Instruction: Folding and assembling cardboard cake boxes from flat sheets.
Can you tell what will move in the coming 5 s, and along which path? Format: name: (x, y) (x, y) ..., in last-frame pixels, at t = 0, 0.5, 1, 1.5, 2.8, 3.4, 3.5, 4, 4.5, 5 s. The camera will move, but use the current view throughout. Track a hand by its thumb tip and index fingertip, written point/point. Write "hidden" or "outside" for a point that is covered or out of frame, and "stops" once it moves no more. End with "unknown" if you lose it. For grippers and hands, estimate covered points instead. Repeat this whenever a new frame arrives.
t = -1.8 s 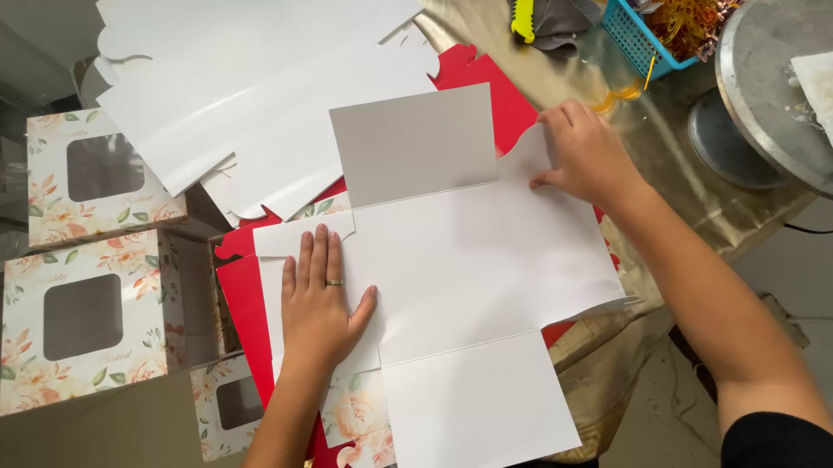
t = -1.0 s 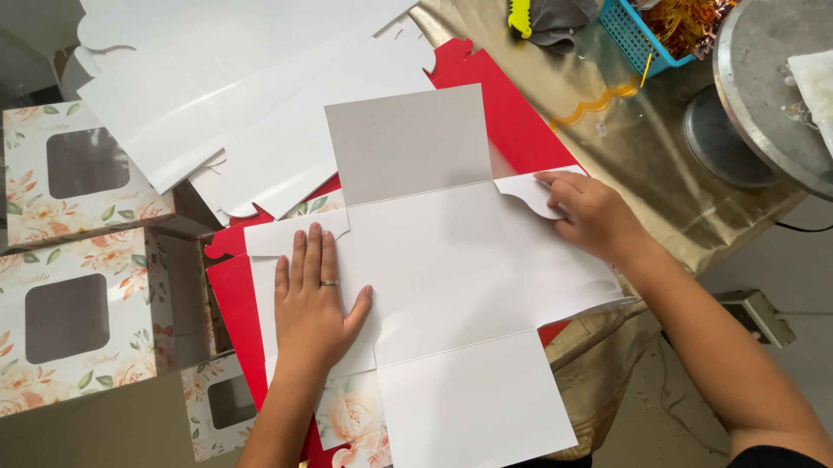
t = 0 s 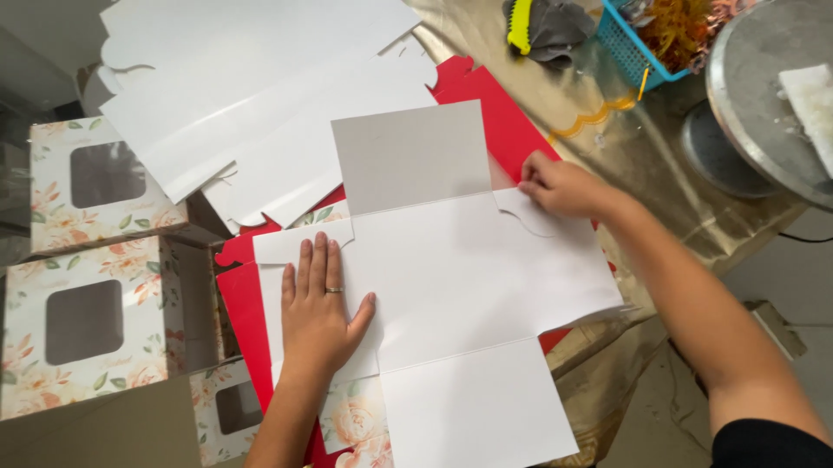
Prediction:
right hand: (520, 185)/(526, 180) (494, 221)/(526, 193) (587, 117)/(590, 168) (490, 225)/(535, 210) (460, 238)/(504, 202) (471, 201)/(497, 217) (456, 221)/(497, 209) (495, 159)/(508, 204) (463, 208)/(499, 208) (483, 181)/(502, 208)

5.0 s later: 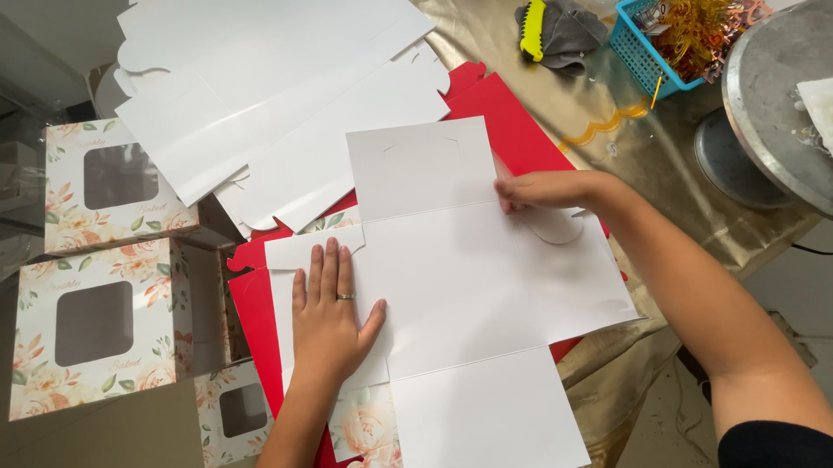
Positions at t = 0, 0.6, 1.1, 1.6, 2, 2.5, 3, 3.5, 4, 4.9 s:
right hand: (495, 189)/(513, 216) (591, 131)/(599, 175) (603, 125)/(601, 170) (500, 212)/(515, 213) (546, 195)/(569, 201) (557, 181)/(558, 198) (547, 197)/(561, 206) (540, 216)/(555, 220) (539, 202)/(552, 214) (533, 203)/(526, 204)

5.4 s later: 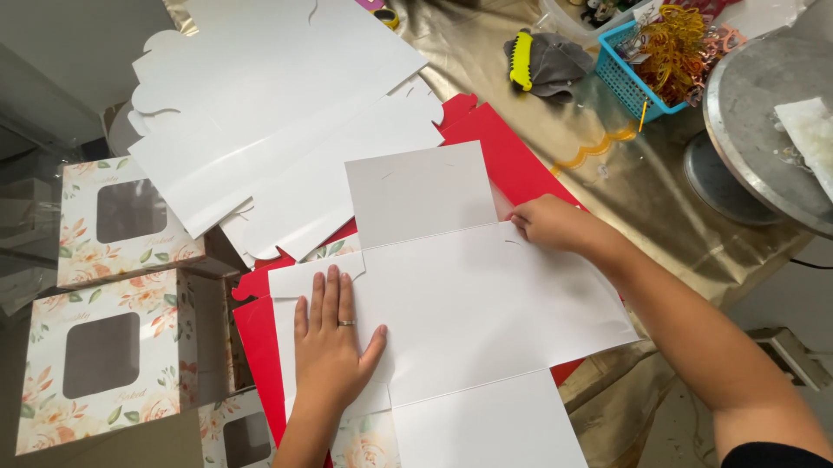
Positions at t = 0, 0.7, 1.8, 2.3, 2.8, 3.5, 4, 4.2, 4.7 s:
left hand: (379, 328)/(340, 275) (380, 327)/(341, 275) (381, 328)/(344, 276) (370, 338)/(337, 286) (355, 447)/(365, 410) (383, 377)/(360, 304) (360, 307)/(334, 256) stops
right hand: (519, 224)/(521, 234) (506, 229)/(520, 241) (502, 234)/(508, 238) (546, 250)/(544, 239) (564, 210)/(552, 189) (537, 236)/(532, 196) (561, 330)/(548, 273) (587, 345)/(562, 296) outside/(478, 463)

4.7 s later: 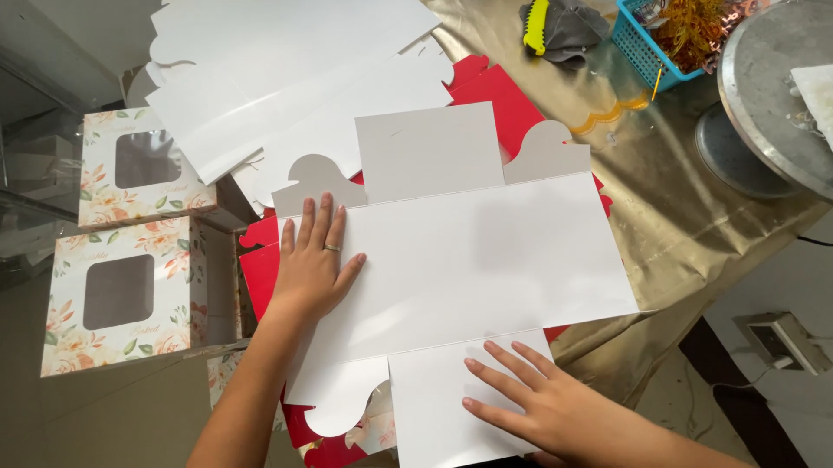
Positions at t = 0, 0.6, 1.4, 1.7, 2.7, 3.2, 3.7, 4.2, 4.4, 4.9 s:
left hand: (361, 256)/(338, 207) (360, 255)/(337, 207) (393, 142)/(378, 94) (401, 190)/(392, 134) (431, 297)/(426, 254) (389, 277)/(378, 232) (330, 195)/(330, 164) (309, 292)/(299, 247) (283, 394)/(274, 345) (317, 414)/(322, 395)
right hand: (514, 447)/(466, 397) (486, 262)/(488, 224) (422, 365)/(412, 322) (422, 360)/(413, 316) (455, 343)/(447, 307) (427, 307)/(430, 254) (430, 307)/(434, 256) (436, 316)/(435, 274) (443, 328)/(442, 296) (450, 341)/(450, 322)

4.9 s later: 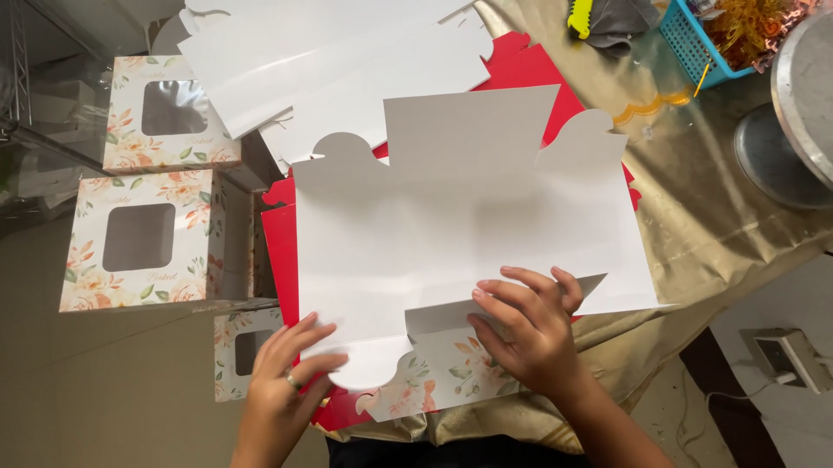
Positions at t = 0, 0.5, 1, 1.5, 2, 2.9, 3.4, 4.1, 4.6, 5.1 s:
white cardboard cake box blank: (472, 247) (482, 239) (483, 234) (482, 243) (479, 243) (490, 248) (485, 235) (489, 229) stops
left hand: (331, 375)/(338, 356) (396, 336)/(391, 312) (411, 335)/(416, 302) (416, 336)/(422, 314) (408, 330)/(416, 307) (412, 330)/(420, 309) (417, 330)/(424, 306) (422, 327)/(431, 302) (422, 325)/(433, 295) (421, 326)/(425, 295)
right hand: (473, 317)/(478, 296) (478, 313)/(477, 296) (487, 325)/(478, 302) (483, 109)/(488, 68) (465, 123)/(466, 92) (461, 238)/(449, 206) (524, 259)/(515, 213) (537, 319)/(536, 297) (546, 308)/(540, 300) (542, 308)/(541, 297)

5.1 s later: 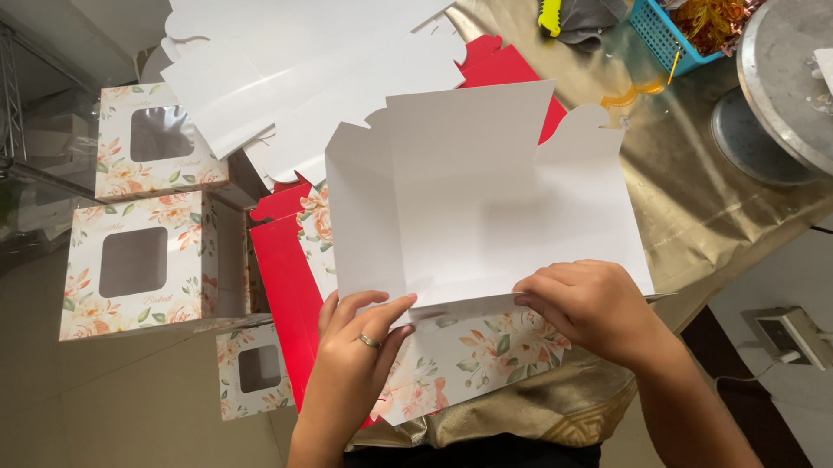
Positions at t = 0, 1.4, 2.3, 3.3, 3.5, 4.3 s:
white cardboard cake box blank: (472, 226) (475, 220) (472, 228) (461, 232) (455, 235) (466, 238)
left hand: (410, 329)/(411, 298) (403, 311)/(388, 280) (437, 337)/(482, 308) (437, 346)/(414, 285) (402, 325)/(382, 268) (355, 142)/(375, 118)
right hand: (526, 303)/(524, 292) (523, 305)/(520, 297) (515, 321)/(514, 314) (510, 345)/(502, 311) (510, 267)/(505, 232) (451, 141)/(451, 82)

